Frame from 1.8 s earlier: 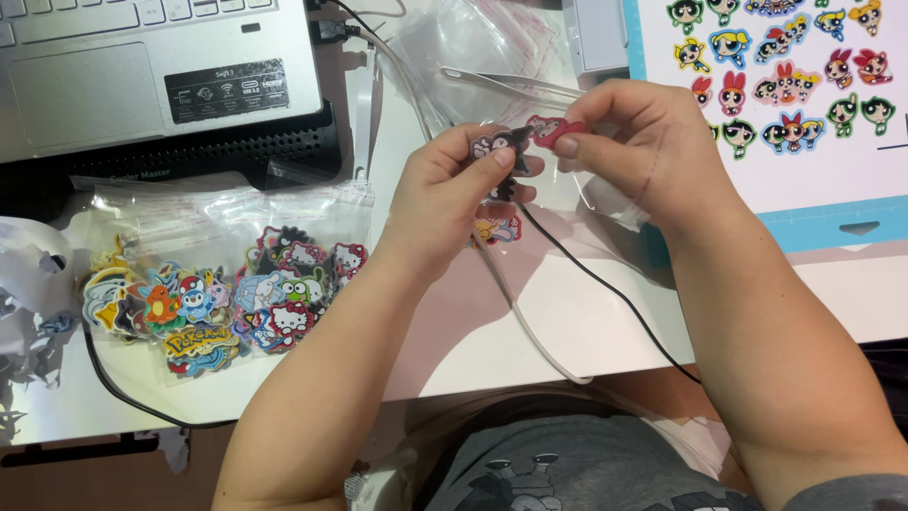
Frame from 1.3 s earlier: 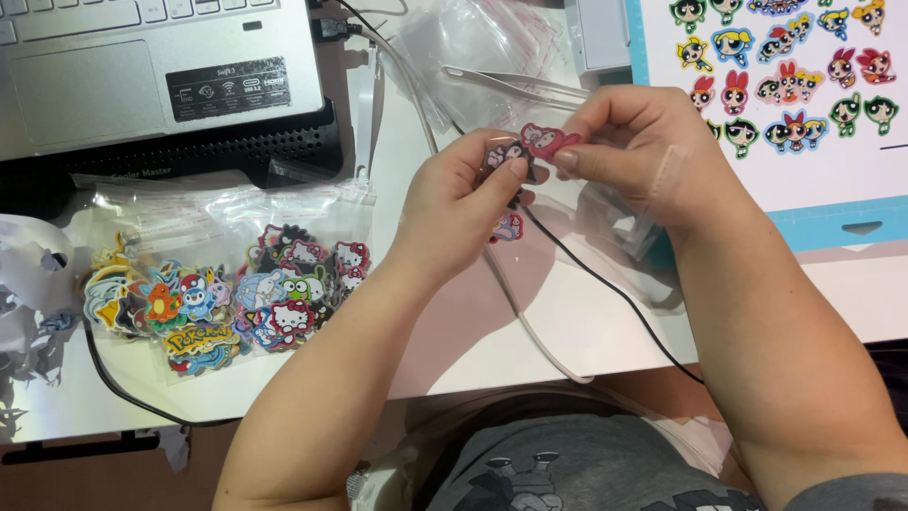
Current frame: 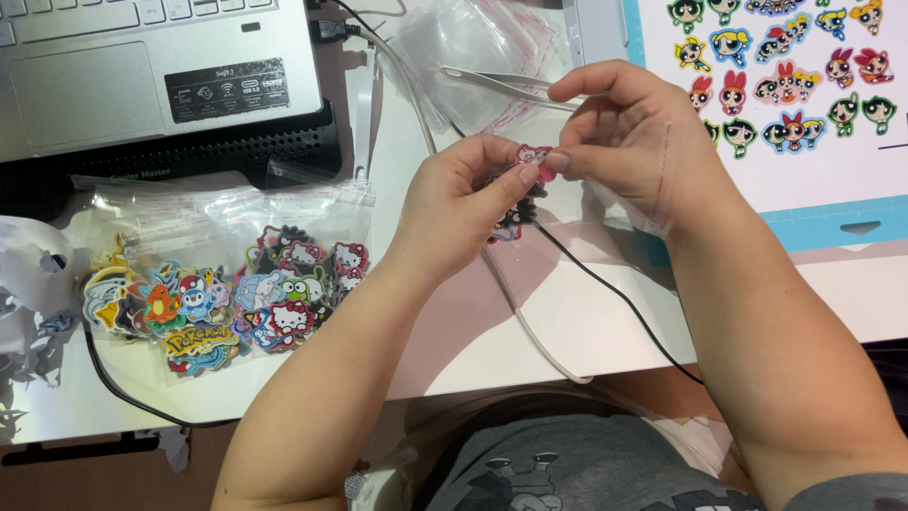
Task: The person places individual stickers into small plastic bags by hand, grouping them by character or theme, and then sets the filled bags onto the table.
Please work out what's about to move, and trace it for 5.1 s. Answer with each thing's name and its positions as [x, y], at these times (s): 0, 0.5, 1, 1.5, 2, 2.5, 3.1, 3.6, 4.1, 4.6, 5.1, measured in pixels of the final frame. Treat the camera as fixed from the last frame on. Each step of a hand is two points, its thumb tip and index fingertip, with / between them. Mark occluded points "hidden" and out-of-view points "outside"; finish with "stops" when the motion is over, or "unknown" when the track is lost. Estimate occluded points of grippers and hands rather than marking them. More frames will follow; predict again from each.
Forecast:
clear plastic bag with stickers: [575, 182] [572, 170] [570, 168] [540, 160] [474, 119] [512, 122] [553, 160] [552, 158] [538, 149] [565, 159] [564, 163]
dark pink My Melody sticker: [535, 162] [530, 151] [533, 136] [503, 137] [413, 82] [445, 97] [501, 140] [495, 133] [481, 122] [506, 144] [510, 142]
light pink character sticker: hidden hidden hidden [491, 217] [485, 202] [598, 101] [559, 138] [555, 143] [557, 150] [544, 131] [548, 132]
left hand: [534, 166]/[536, 165] [527, 161]/[525, 156] [518, 162]/[519, 123] [503, 142]/[508, 132] [408, 96]/[404, 81] [436, 101]/[440, 95] [494, 141]/[501, 138] [487, 133]/[492, 129] [468, 123]/[476, 122] [501, 142]/[508, 138] [501, 144]/[508, 138]
right hand: [549, 164]/[555, 101] [553, 163]/[554, 99] [555, 142]/[574, 82] [544, 153]/[556, 88] [497, 224]/[485, 173] [613, 117]/[611, 106] [570, 137]/[593, 123] [566, 158]/[592, 145] [571, 159]/[586, 155] [561, 138]/[574, 127] [568, 141]/[574, 124]

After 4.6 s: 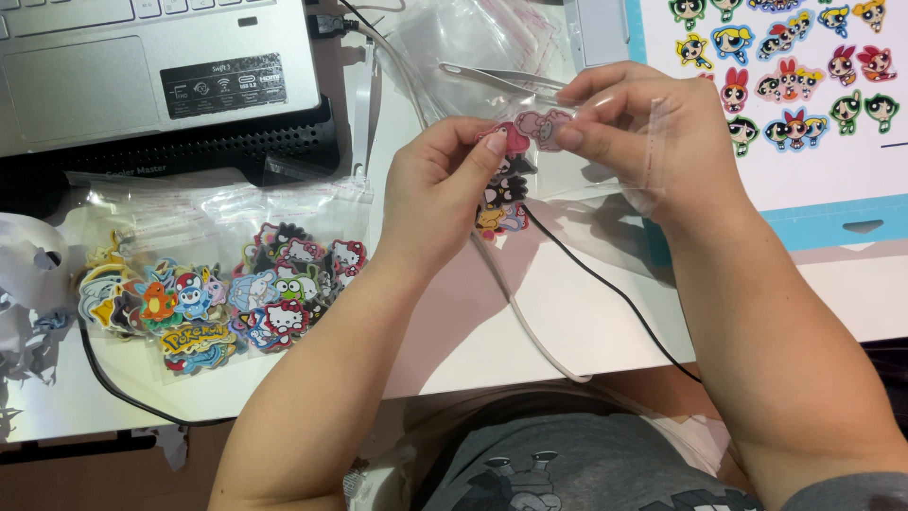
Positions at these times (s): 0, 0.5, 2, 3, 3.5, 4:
clear plastic bag with stickers: [565, 156] [563, 160] [566, 173] [585, 182] [580, 182] [572, 173]
dark pink My Melody sticker: [505, 141] [510, 139] [518, 157] [529, 164] [523, 165] [519, 157]
light pink character sticker: [543, 128] [548, 129] [550, 142] [553, 145] [540, 144] [529, 138]
left hand: [500, 139]/[507, 135] [500, 140]/[507, 135] [512, 158]/[521, 136] [526, 171]/[534, 127] [522, 166]/[526, 148] [516, 161]/[520, 137]
right hand: [560, 135]/[574, 124] [568, 138]/[574, 121] [580, 172]/[566, 110] [563, 143]/[573, 121] [569, 168]/[568, 124] [553, 166]/[565, 123]

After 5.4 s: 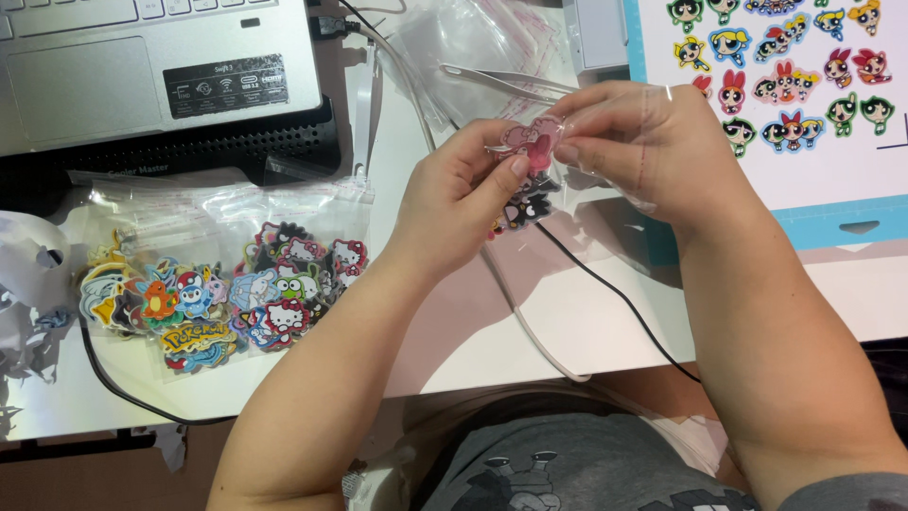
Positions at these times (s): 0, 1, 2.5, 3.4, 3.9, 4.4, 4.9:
clear plastic bag with stickers: [565, 159] [561, 147] [554, 146] [472, 103] [501, 119] [526, 137] [539, 142]
dark pink My Melody sticker: [525, 153] [509, 138] [493, 125] [407, 83] [435, 94] [474, 111] [483, 116]
light pink character sticker: [531, 136] [501, 125] [489, 109] [398, 67] [429, 77] [468, 97] [478, 102]
yellow Pompompurin sticker with lettering: hidden hidden hidden [483, 186] [575, 113] [538, 142] [529, 145]
left hand: [526, 163]/[533, 138] [514, 152]/[515, 136] [486, 126]/[502, 104] [396, 91]/[408, 78] [440, 104]/[439, 79] [476, 124]/[478, 94] [488, 130]/[490, 99]
right hand: [558, 155]/[557, 139] [562, 148]/[538, 115] [570, 162]/[522, 143] [516, 178]/[504, 158] [579, 124]/[587, 109] [555, 150]/[574, 135] [543, 150]/[555, 143]

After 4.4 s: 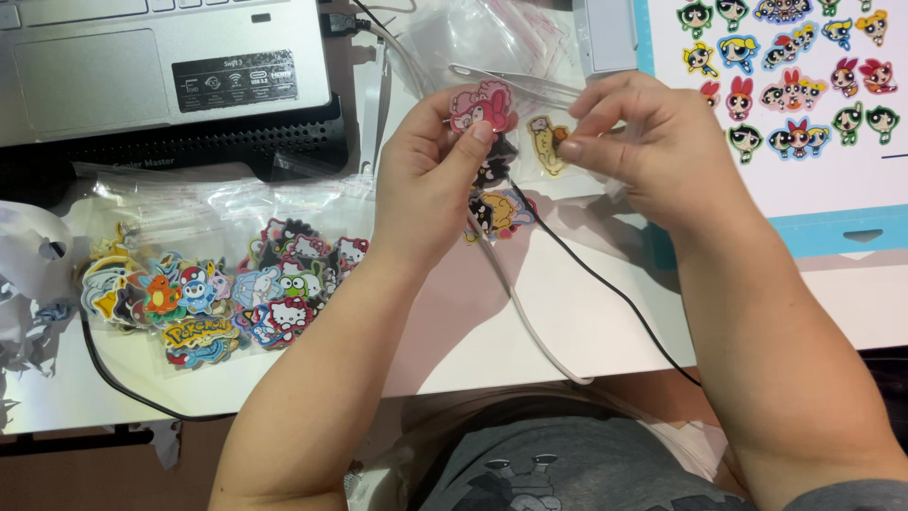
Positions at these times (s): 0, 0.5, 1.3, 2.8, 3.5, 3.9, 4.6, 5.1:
clear plastic bag with stickers: [536, 139] [549, 145] [550, 157] [491, 120] [490, 120] [495, 119] [514, 134] [535, 152]
dark pink My Melody sticker: [485, 112] [494, 117] [504, 124] [435, 95] [433, 95] [442, 98] [458, 112] [483, 128]
light pink character sticker: [480, 98] [490, 103] [499, 110] [427, 78] [425, 76] [435, 79] [451, 96] [478, 112]
yellow Pompompurin sticker with lettering: [548, 145] [539, 147] [531, 161] [481, 131] [480, 131] [488, 136] [495, 147] [514, 166]
blue Cinnamoroll sticker: hidden hidden hidden hidden [576, 193] [547, 175] [632, 126] [604, 138]
yellow Pompompurin sticker with pink hearts: [501, 210] [501, 210] hidden hidden [538, 185] [526, 184] stops
black penguin sticker: [480, 214] hidden hidden [490, 204] [524, 257] stops
left hand: [487, 125]/[489, 95] [498, 131]/[500, 101] [504, 135]/[510, 110] [462, 113]/[447, 77] [462, 110]/[448, 77] [466, 112]/[457, 78] [479, 121]/[470, 91] [504, 139]/[505, 121]
right hand: [564, 153]/[583, 138] [552, 152]/[564, 146] [545, 179]/[542, 176] [514, 204]/[497, 183] [550, 173]/[543, 164] [566, 172]/[554, 132] [634, 139]/[639, 68] [588, 151]/[601, 112]

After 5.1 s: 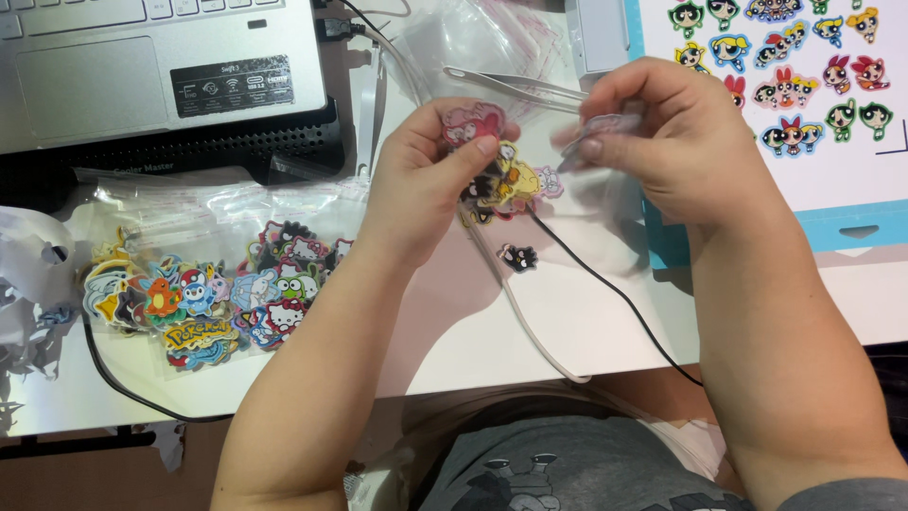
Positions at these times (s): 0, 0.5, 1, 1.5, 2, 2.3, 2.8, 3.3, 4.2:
clear plastic bag with stickers: [528, 153] [515, 142] [540, 156] [536, 153] [526, 147] [535, 154] [534, 150] [528, 145] [486, 131]
dark pink My Melody sticker: [475, 131] [456, 117] [483, 134] [475, 133] [465, 126] [475, 133] [471, 130] [467, 126] [429, 104]
light pink character sticker: [470, 115] [450, 103] [478, 119] [469, 121] [459, 115] [470, 122] [466, 117] [460, 113] [422, 93]
yellow Pompompurin sticker with lettering: [506, 168] [492, 151] [519, 173] [514, 173] [507, 166] [513, 172] [514, 173] [509, 170] [472, 156]
blue Cinnamoroll sticker: [596, 139] [581, 143] [546, 146] [539, 146] [531, 144] [538, 135] [522, 143] [515, 142] [477, 118]
left hand: [497, 141]/[497, 123] [478, 127]/[471, 100] [502, 142]/[497, 119] [491, 134]/[489, 126] [478, 124]/[476, 110] [488, 132]/[490, 129] [488, 126]/[489, 120] [481, 123]/[486, 114] [448, 106]/[452, 92]
right hand: [580, 151]/[592, 113] [577, 158]/[584, 136] [550, 160]/[601, 115] [559, 155]/[591, 124] [554, 166]/[570, 152] [561, 145]/[577, 139] [547, 148]/[554, 145] [547, 148]/[551, 127] [562, 136]/[552, 122]

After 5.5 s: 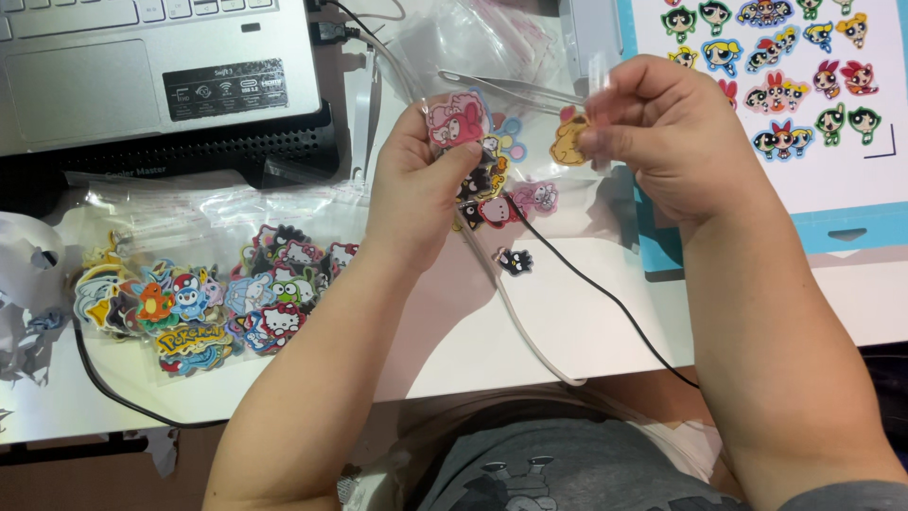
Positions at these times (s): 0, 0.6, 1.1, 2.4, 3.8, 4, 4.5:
clear plastic bag with stickers: [511, 135] [527, 144] [524, 148] [545, 153] [530, 155] [532, 152] [540, 160]
dark pink My Melody sticker: [457, 126] [464, 130] [466, 135] [484, 139] [479, 141] [480, 139] [492, 148]
light pink character sticker: [450, 109] [458, 117] [460, 121] [478, 125] [468, 121] [471, 121] [483, 131]
yellow Pompompurin sticker with lettering: [494, 165] [500, 171] hidden [519, 191] [511, 175] [512, 173] [523, 183]
blue Cinnamoroll sticker: [506, 136] [510, 133] [513, 133] hidden [522, 155] [522, 155] [535, 164]
yellow Pompompurin sticker with pink hearts: [573, 139] [536, 148] [516, 166] [531, 133] [655, 26] [679, 40] [628, 93]
left hand: [478, 144]/[474, 105] [481, 132]/[478, 120] [480, 134]/[477, 115] [501, 147]/[501, 123] [485, 133]/[492, 115] [485, 155]/[494, 119] [493, 169]/[498, 122]
right hand: [581, 139]/[604, 98] [554, 155]/[579, 145] [558, 156]/[561, 135] [559, 141]/[572, 140] [685, 50]/[681, 54] [714, 61]/[717, 75] [652, 113]/[646, 108]

